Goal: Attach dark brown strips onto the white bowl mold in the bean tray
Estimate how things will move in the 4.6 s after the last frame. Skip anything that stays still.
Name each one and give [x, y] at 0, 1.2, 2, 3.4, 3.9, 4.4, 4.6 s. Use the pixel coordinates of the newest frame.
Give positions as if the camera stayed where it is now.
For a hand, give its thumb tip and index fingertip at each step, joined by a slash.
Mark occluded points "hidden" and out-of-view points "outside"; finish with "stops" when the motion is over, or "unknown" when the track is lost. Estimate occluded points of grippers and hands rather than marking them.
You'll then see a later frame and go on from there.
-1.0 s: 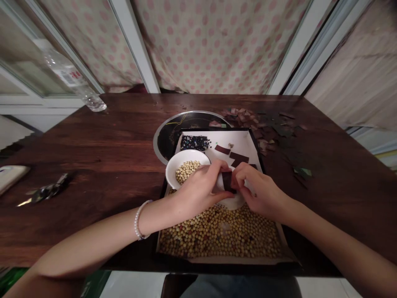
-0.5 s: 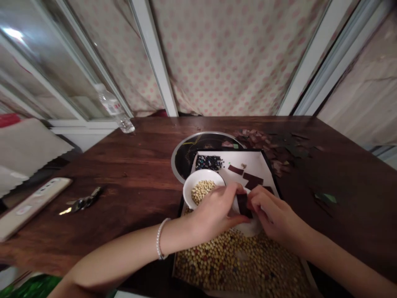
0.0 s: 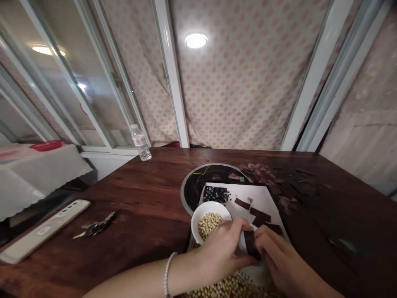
dark brown rectangular strip: [251, 243] [249, 242] [252, 244] [259, 238] stops
left hand: [260, 272]/[253, 234] [251, 269]/[252, 233] [254, 267]/[256, 224] [245, 244]/[261, 241] [217, 217]/[225, 214] [258, 259]/[262, 220] [260, 260]/[263, 224]
right hand: [262, 250]/[263, 263] [262, 248]/[259, 257] [265, 245]/[262, 255] [271, 241]/[285, 249] [277, 226]/[278, 216] outside outside

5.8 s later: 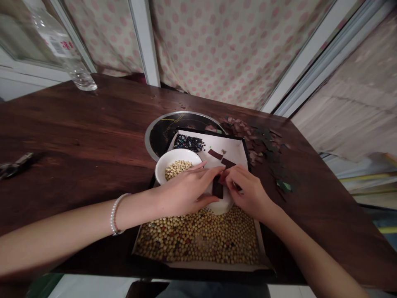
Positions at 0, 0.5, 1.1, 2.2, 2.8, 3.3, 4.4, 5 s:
left hand: [216, 198]/[226, 171] [217, 199]/[225, 170] [217, 199]/[223, 171] [217, 200]/[224, 171] [217, 199]/[224, 170] [216, 199]/[223, 170] [217, 198]/[227, 172] [223, 203]/[229, 197]
right hand: [232, 184]/[234, 195] [229, 188]/[230, 196] [230, 187]/[231, 192] [227, 189]/[226, 192] [226, 186]/[230, 186] [229, 186]/[234, 188] [241, 174]/[251, 181] [234, 216]/[236, 226]

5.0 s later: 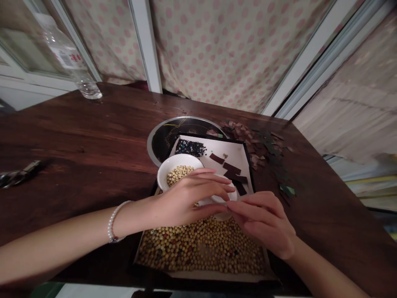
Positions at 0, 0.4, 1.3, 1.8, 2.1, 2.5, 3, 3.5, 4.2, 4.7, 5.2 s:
left hand: [225, 209]/[231, 203] [224, 207]/[229, 205] [207, 174]/[220, 163] [214, 187]/[228, 178] [215, 192]/[227, 182] [214, 201]/[226, 180] [214, 203]/[226, 179] [213, 201]/[227, 180] [212, 201]/[225, 179] [212, 200]/[226, 179] [212, 201]/[228, 180]

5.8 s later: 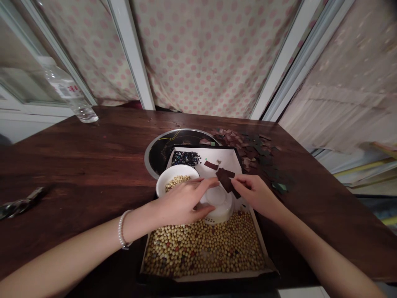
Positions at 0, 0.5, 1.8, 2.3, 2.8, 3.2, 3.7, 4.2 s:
dark brown rectangular strip: [225, 180] [222, 191] [214, 197] [218, 195] [220, 189] [220, 189] [219, 192] [216, 196]
left hand: [210, 206]/[220, 183] [212, 205]/[219, 175] [217, 207]/[216, 167] [217, 206]/[216, 172] [217, 204]/[216, 174] [216, 203]/[216, 170] [218, 208]/[220, 171] [218, 211]/[218, 176]
right hand: [232, 182]/[238, 194] [231, 189]/[229, 187] [220, 199]/[211, 193] [223, 195]/[213, 185] [218, 194]/[216, 196] [220, 192]/[217, 194] stops

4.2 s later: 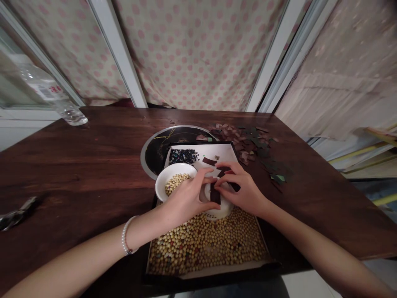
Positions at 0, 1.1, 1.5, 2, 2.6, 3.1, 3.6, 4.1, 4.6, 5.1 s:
left hand: [218, 207]/[216, 172] [220, 207]/[216, 173] [220, 207]/[216, 174] [219, 208]/[216, 176] [215, 204]/[217, 173] [217, 205]/[215, 181] [217, 205]/[214, 179] [217, 205]/[214, 178] [217, 204]/[215, 178] [216, 202]/[216, 175]

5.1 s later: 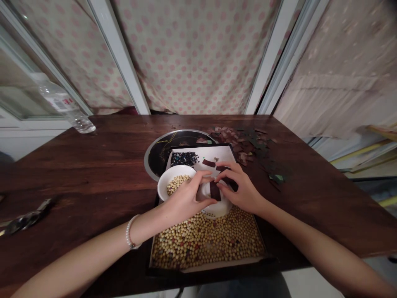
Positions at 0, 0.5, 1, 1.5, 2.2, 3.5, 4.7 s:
dark brown rectangular strip: [215, 191] [215, 192] [211, 187] [199, 189] [213, 190] stops
left hand: [215, 201]/[214, 175] [215, 201]/[213, 178] [210, 198]/[208, 174] [208, 199]/[206, 169] [213, 203]/[211, 167] [213, 207]/[212, 170] [213, 206]/[212, 171]
right hand: [222, 185]/[217, 183] [213, 193]/[210, 192] [214, 192]/[212, 193] [199, 185]/[194, 186] [214, 246]/[214, 245] [218, 190]/[216, 190] [220, 195]/[220, 196]

